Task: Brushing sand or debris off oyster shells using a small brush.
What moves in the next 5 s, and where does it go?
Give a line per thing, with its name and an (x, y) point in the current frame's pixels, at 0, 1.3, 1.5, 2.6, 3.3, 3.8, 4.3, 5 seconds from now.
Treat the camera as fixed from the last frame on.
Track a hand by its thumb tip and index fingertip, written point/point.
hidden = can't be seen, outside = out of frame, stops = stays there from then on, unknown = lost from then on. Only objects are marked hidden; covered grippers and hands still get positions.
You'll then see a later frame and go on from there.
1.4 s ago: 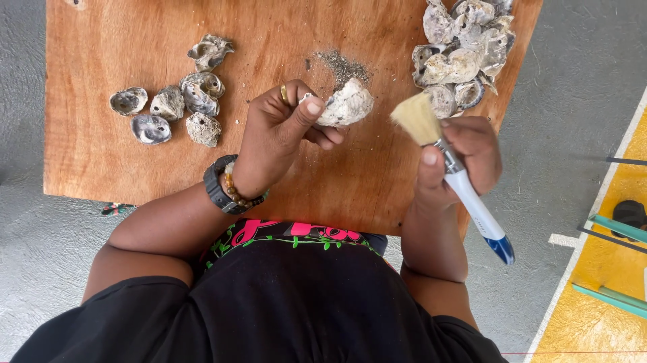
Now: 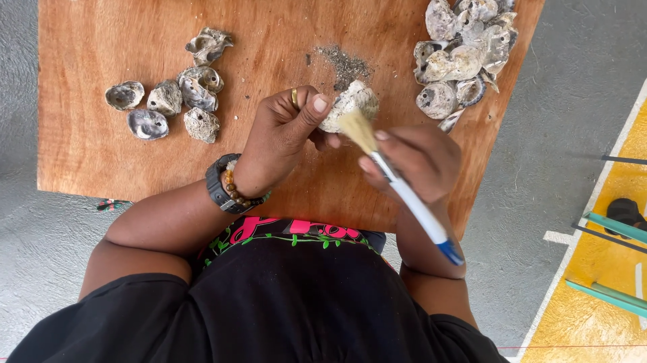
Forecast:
paintbrush with white and blue handle: (396, 182) (418, 170) (437, 179) (446, 157) (419, 172) (438, 161) (451, 161) (451, 162)
large curved white oyster shell: (351, 105) (344, 111) (343, 109) (358, 119) (368, 103) (355, 100) (360, 99) (354, 108)
left hand: (320, 98)/(323, 121) (324, 98)/(323, 118) (320, 93)/(318, 115) (339, 119)/(326, 126) (335, 115)/(348, 128) (326, 105)/(339, 120) (321, 101)/(334, 114) (322, 101)/(337, 111)
right hand: (371, 163)/(386, 152) (387, 139)/(410, 123) (382, 146)/(398, 141) (406, 121)/(423, 126) (377, 142)/(396, 139) (394, 133)/(412, 131) (415, 119)/(435, 119) (410, 135)/(421, 133)

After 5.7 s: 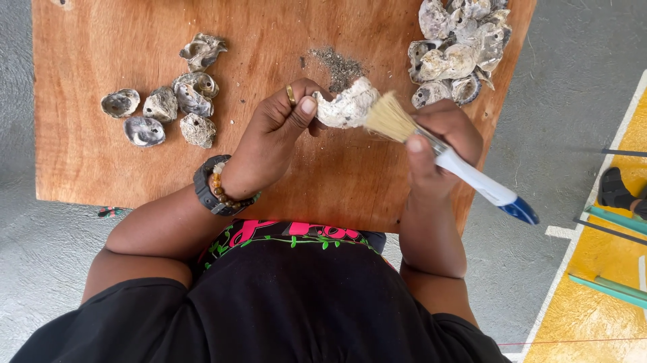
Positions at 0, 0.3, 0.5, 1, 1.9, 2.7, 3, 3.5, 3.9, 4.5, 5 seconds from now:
paintbrush with white and blue handle: (451, 160) (468, 157) (459, 143) (478, 147) (482, 153) (431, 155) (423, 158) (441, 147) (407, 163) (428, 154) (461, 137)
large curved white oyster shell: (348, 106) (351, 108) (347, 110) (356, 123) (356, 118) (352, 99) (366, 97) (354, 100) (362, 99) (347, 97) (350, 105)
left hand: (312, 99)/(328, 108) (315, 102)/(331, 110) (315, 104)/(331, 114) (324, 116)/(332, 125) (330, 117)/(327, 123) (331, 113)/(335, 111) (335, 119)/(339, 109) (331, 122)/(337, 108) (323, 109)/(338, 119) (310, 99)/(328, 110) (313, 99)/(329, 112)
right hand: (424, 143)/(428, 137) (440, 132)/(438, 129) (416, 121)/(420, 127) (439, 112)/(440, 117) (453, 129)/(447, 133) (386, 122)/(399, 123) (375, 134)/(388, 134) (392, 120)/(402, 127) (361, 143)/(378, 135) (378, 132)/(392, 129) (423, 108)/(430, 115)

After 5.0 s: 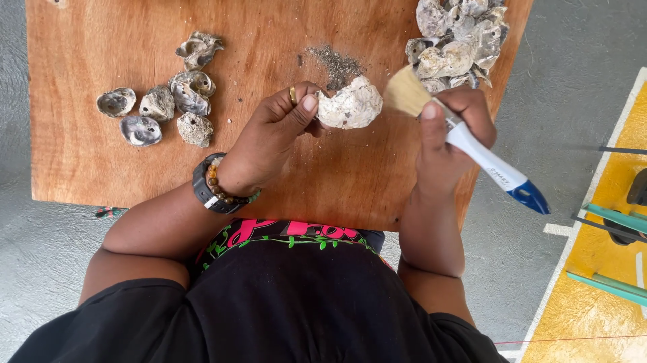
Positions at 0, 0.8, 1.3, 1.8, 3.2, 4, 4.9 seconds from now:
paintbrush with white and blue handle: (461, 137) (466, 133) (477, 138) (448, 154) (407, 166) (437, 162) (458, 140)
large curved white oyster shell: (351, 105) (352, 107) (350, 101) (351, 92) (354, 91) (349, 103) (358, 116)
left hand: (313, 99)/(330, 113) (316, 101)/(333, 111) (313, 101)/(329, 111) (318, 101)/(334, 109) (319, 99)/(333, 111) (314, 98)/(328, 108) (325, 112)/(334, 119)
right hand: (424, 109)/(430, 115) (427, 103)/(427, 112) (443, 102)/(440, 110) (427, 130)/(421, 129) (377, 134)/(399, 129) (409, 138)/(425, 128) (421, 107)/(433, 111)

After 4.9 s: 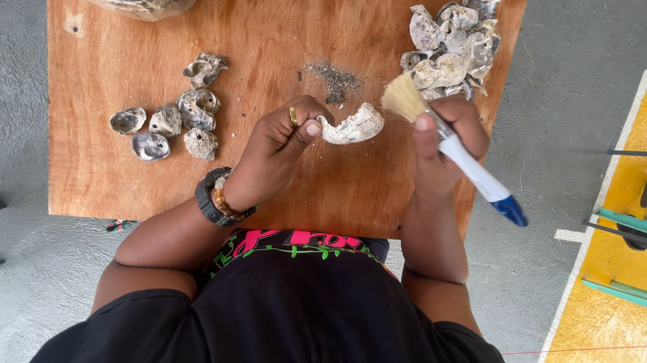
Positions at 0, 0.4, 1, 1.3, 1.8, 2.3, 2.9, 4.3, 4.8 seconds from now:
paintbrush with white and blue handle: (452, 147) (466, 143) (453, 155) (462, 156) (417, 164) (402, 166) (417, 154) (447, 140) (435, 130)
large curved white oyster shell: (353, 126) (358, 128) (349, 118) (346, 110) (347, 101) (355, 97) (338, 100) (347, 107) (332, 137)
left hand: (321, 123)/(330, 129) (328, 128)/(329, 133) (318, 116)/(326, 128) (312, 114)/(322, 126) (309, 110)/(325, 117) (320, 116)/(333, 125) (308, 105)/(317, 123) (312, 108)/(322, 118) (333, 114)/(341, 123)
right hand: (414, 116)/(427, 119) (428, 113)/(428, 117) (433, 143)/(426, 135) (438, 129)/(434, 130) (385, 152)/(396, 137) (362, 149)/(375, 140) (371, 134)/(386, 133) (414, 109)/(419, 118) (411, 139)/(394, 133)

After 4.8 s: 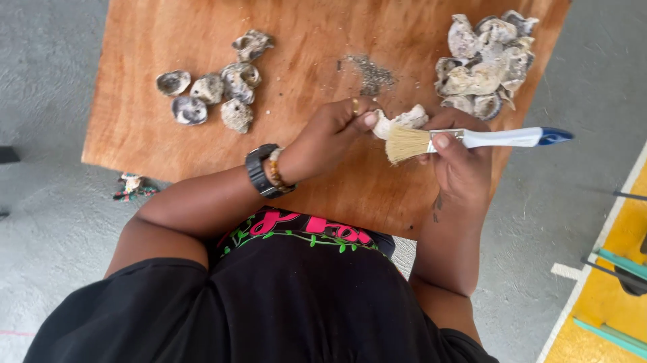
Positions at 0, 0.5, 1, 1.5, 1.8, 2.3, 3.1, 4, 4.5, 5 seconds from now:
paintbrush with white and blue handle: (477, 139) (575, 154) (535, 141) (481, 160) (478, 93) (445, 128) (458, 112) (438, 127) (461, 116) (437, 131)
large curved white oyster shell: (400, 121) (519, 108) (507, 102) stops
small oval gray oyster shell: (173, 83) (173, 83) (198, 73) (174, 50) (382, 61) (395, 73) (382, 80) (389, 80) (385, 75) (393, 78)
left hand: (374, 112)/(379, 122) (202, 96)/(196, 67) (199, 101)/(198, 65) (168, 58)/(175, 44) (369, 70)/(382, 48) (376, 76)/(393, 75) (375, 91)/(375, 88) (380, 99)/(373, 92) (379, 91)/(372, 85) (379, 99)/(375, 88)
right hand: (453, 144)/(434, 137) (564, 129)/(554, 132) (521, 111)/(523, 103) (461, 126)/(472, 125) (445, 70)/(458, 58) (403, 105)/(419, 93) (412, 86)/(425, 84) (393, 110)/(408, 103) (412, 85)/(427, 81) (394, 111)/(411, 102)

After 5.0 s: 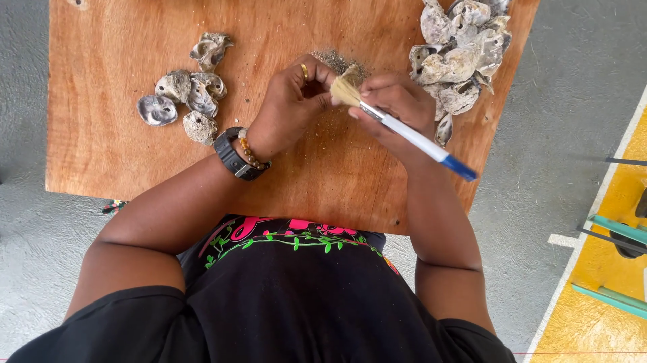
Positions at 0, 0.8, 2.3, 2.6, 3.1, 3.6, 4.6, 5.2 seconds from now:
paintbrush with white and blue handle: (400, 128) (400, 120) (405, 130) (445, 117) (431, 132) (422, 128) (413, 144) (447, 139)
small oval gray oyster shell: (350, 79) (340, 76) (340, 86) (347, 89) (341, 102) (342, 107) (337, 103) (344, 109)
left hand: (340, 100)/(334, 89) (334, 92)/(331, 82) (319, 85)/(335, 91) (336, 105)/(337, 94) (332, 112)/(338, 109) (337, 115)/(342, 112) (329, 109)/(333, 111) (335, 117)/(334, 120)
right hand: (355, 112)/(370, 101) (359, 92)/(376, 94) (358, 105)/(374, 104) (402, 94)/(409, 89) (383, 125)/(385, 116) (371, 106)/(381, 98) (363, 117)/(376, 110) (397, 109)/(402, 103)

